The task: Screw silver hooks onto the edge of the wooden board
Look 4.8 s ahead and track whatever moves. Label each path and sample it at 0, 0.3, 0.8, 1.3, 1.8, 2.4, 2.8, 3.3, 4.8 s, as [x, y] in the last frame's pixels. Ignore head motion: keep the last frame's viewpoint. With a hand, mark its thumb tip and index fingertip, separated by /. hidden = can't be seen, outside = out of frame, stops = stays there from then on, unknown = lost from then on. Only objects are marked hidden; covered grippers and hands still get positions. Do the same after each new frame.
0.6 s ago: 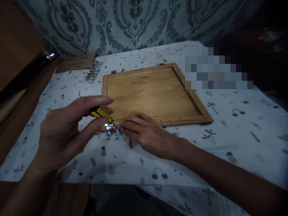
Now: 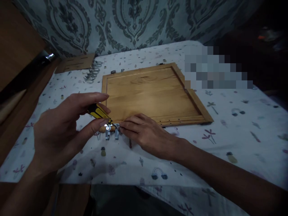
yellow and black screwdriver: [101, 113] [93, 109] [96, 110] [102, 114] [100, 112] [102, 111] [102, 111] hidden [97, 115]
left hand: [106, 118]/[106, 96] [96, 108]/[93, 88] [99, 109]/[95, 93] [105, 118]/[108, 101] [107, 114]/[107, 98] [107, 115]/[104, 96] [106, 116]/[113, 105] unknown

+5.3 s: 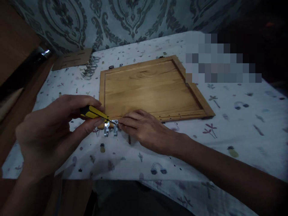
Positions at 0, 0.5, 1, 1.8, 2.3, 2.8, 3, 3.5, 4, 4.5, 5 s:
yellow and black screwdriver: [97, 115] [99, 111] [101, 109] [93, 108] [93, 108] [96, 110] [98, 108] [97, 106] [96, 104] [100, 107] [100, 103]
left hand: [105, 118]/[100, 107] [103, 116]/[110, 97] [103, 113]/[105, 88] [95, 110]/[93, 91] [95, 112]/[95, 89] [99, 114]/[105, 94] [100, 113]/[112, 91] [104, 107]/[103, 87] [101, 103]/[105, 93] [107, 110]/[114, 97] [106, 109]/[104, 82]

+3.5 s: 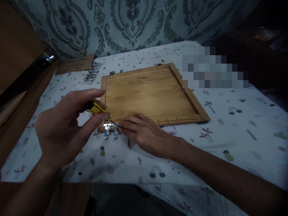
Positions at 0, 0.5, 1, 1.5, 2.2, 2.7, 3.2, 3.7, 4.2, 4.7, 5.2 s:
left hand: [106, 111]/[106, 94] [104, 108]/[108, 99] [109, 114]/[115, 103] [108, 114]/[107, 90] [107, 108]/[106, 93] [105, 109]/[104, 88] [103, 108]/[108, 90] [108, 111]/[111, 95] [108, 112]/[109, 94] [106, 110]/[113, 93] [108, 112]/[111, 95]

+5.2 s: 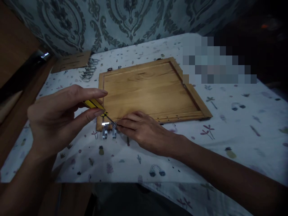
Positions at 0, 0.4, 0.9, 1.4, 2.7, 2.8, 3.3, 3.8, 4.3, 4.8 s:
yellow and black screwdriver: [97, 106] [97, 106] [99, 104] [99, 105] [91, 113] [91, 113] [97, 112] [89, 110] [92, 110] [94, 113]
left hand: [104, 111]/[106, 93] [103, 110]/[104, 87] [102, 108]/[106, 88] [104, 109]/[108, 89] [99, 115]/[87, 103] [100, 115]/[88, 103] [105, 118]/[105, 101] [95, 111]/[93, 99] [97, 110]/[92, 99] [103, 112]/[94, 104]

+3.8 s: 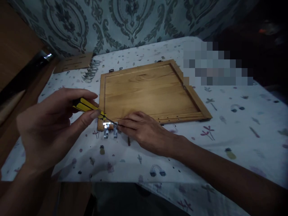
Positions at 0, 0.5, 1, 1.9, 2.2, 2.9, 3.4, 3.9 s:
yellow and black screwdriver: [92, 109] [94, 109] [97, 113] [99, 107] [99, 109] [93, 113] [96, 113] [95, 110]
left hand: [98, 110]/[96, 98] [99, 109]/[95, 99] [105, 112]/[97, 103] [106, 104]/[104, 100] [106, 107]/[102, 106] [95, 111]/[94, 107] [98, 111]/[96, 107] [101, 109]/[97, 108]

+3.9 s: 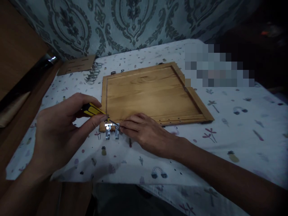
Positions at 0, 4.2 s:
yellow and black screwdriver: [98, 112] [102, 117]
left hand: [104, 111]/[100, 110] [110, 118]/[113, 110]

